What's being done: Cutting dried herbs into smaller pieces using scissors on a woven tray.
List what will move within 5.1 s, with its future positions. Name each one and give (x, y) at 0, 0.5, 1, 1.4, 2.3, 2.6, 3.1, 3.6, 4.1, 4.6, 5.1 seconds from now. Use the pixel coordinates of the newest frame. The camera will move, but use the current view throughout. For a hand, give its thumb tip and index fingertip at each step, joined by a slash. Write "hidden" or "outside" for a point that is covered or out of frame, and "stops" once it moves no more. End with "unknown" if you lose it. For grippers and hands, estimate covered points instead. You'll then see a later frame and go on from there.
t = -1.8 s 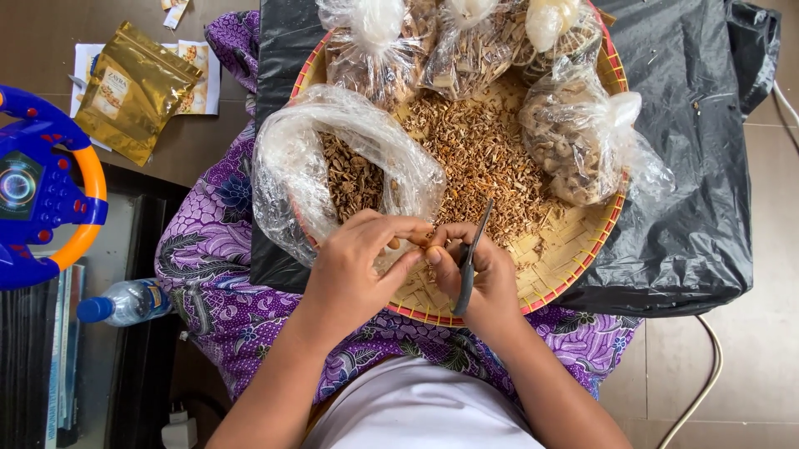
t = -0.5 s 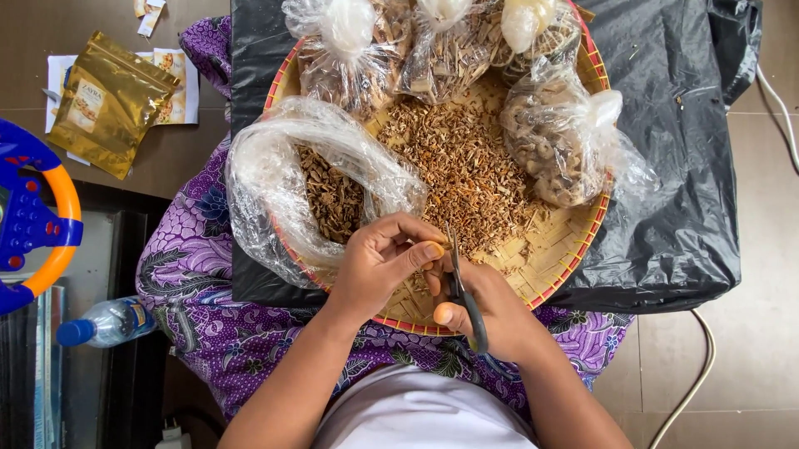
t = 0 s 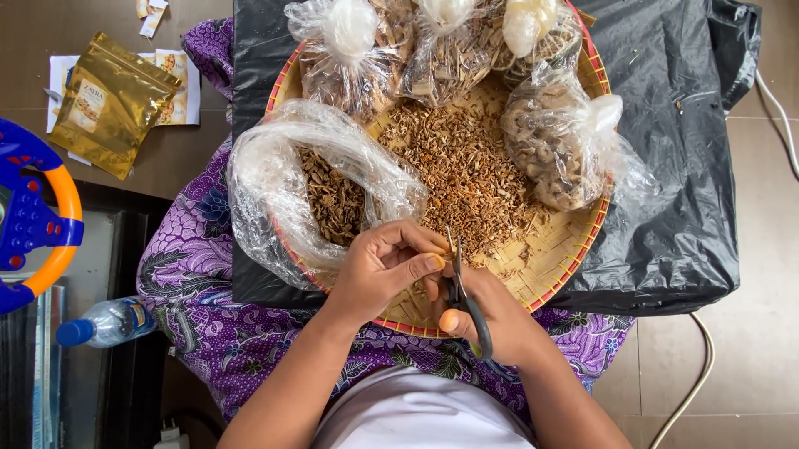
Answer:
right hand: (435, 315)/(436, 312) (438, 320)/(438, 314) (436, 303)/(453, 313) (436, 309)/(450, 315) (435, 307)/(449, 310) (435, 299)/(446, 310) (433, 307)/(450, 308) (432, 300)/(452, 310) (436, 308)/(449, 308) (433, 291)/(445, 310) (428, 302)/(448, 306)

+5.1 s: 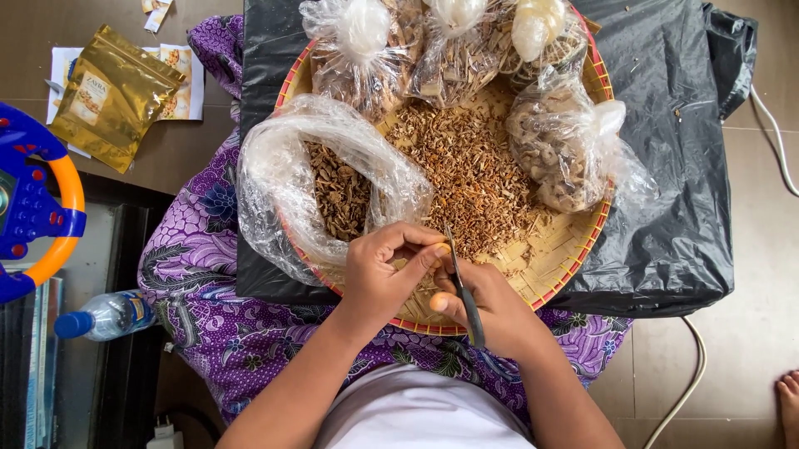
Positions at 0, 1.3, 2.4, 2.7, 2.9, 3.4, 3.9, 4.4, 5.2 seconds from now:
left hand: (440, 245)/(440, 244) (441, 252)/(440, 246) (440, 253)/(442, 248) (442, 253)/(443, 247) (441, 248)/(443, 245) (444, 246)/(444, 247) (439, 240)/(442, 240) (438, 243)/(439, 240) (333, 196)/(342, 187)
right hand: (433, 299)/(451, 304) (431, 293)/(450, 305) (429, 303)/(452, 304) (432, 295)/(453, 306) (432, 289)/(450, 306) (431, 294)/(453, 307) (429, 299)/(452, 304) (430, 294)/(450, 305) (426, 300)/(422, 268)

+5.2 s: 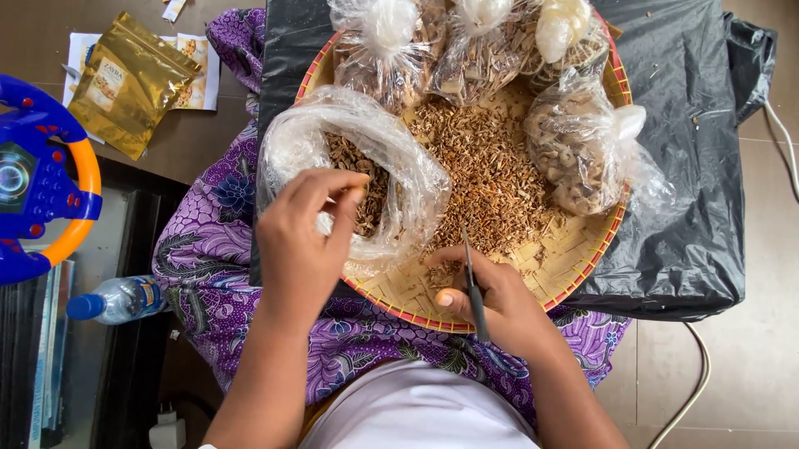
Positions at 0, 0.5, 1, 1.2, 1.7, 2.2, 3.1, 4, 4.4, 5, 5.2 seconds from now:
dark-handled scissors: (472, 284) (457, 290) (458, 288) (465, 290) (462, 283) (449, 242) (528, 255) (522, 267) (480, 285) stops
small dried herb piece: hidden hidden (378, 197) (375, 194) (375, 199) (402, 224) (481, 246) (463, 237) (468, 241) stops
left hand: (351, 189)/(362, 180) (372, 209)/(383, 193) (375, 200)/(379, 200) (373, 195)/(376, 194) (371, 202)/(370, 181) (390, 219)/(395, 187) (474, 249)/(478, 241) (452, 241)/(454, 237) (458, 247)/(456, 240) stops
right hand: (438, 296)/(435, 265) (419, 310)/(422, 249) (418, 307)/(420, 251) (424, 306)/(423, 255) (422, 292)/(421, 247) (410, 235)/(411, 215) (486, 247)/(487, 242) (483, 267)/(479, 251) (449, 309)/(459, 290) (453, 296)/(470, 296) (452, 303)/(470, 296)

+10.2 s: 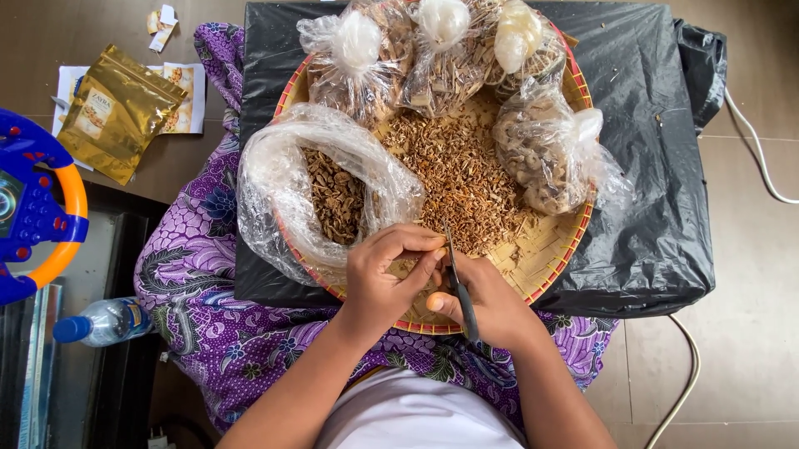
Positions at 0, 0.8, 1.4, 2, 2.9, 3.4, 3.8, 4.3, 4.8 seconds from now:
left hand: (434, 249)/(436, 243) (438, 245)/(438, 241) (434, 243)/(433, 240) (438, 242)/(435, 238) (436, 240)/(439, 239) (433, 241)/(433, 236) (432, 240)/(435, 239) (430, 238)/(432, 239) (373, 217)/(379, 209)
right hand: (426, 299)/(440, 292) (427, 298)/(446, 296) (425, 300)/(443, 293) (430, 281)/(446, 295) (425, 288)/(447, 296) (424, 295)/(446, 295) (427, 285)/(446, 298) (423, 287)/(444, 298) (423, 294)/(444, 293)

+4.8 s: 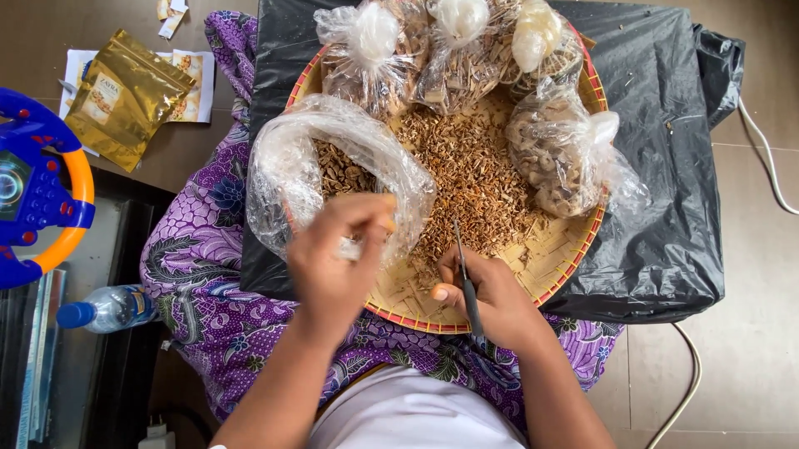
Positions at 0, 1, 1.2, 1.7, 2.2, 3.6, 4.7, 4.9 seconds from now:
small dried herb piece: hidden (362, 191) (404, 214) (460, 245) (457, 241) stops
left hand: (383, 211)/(390, 203) (350, 194)/(365, 179) (392, 219)/(400, 212) (449, 250)/(456, 243) (449, 248)/(455, 241) stops

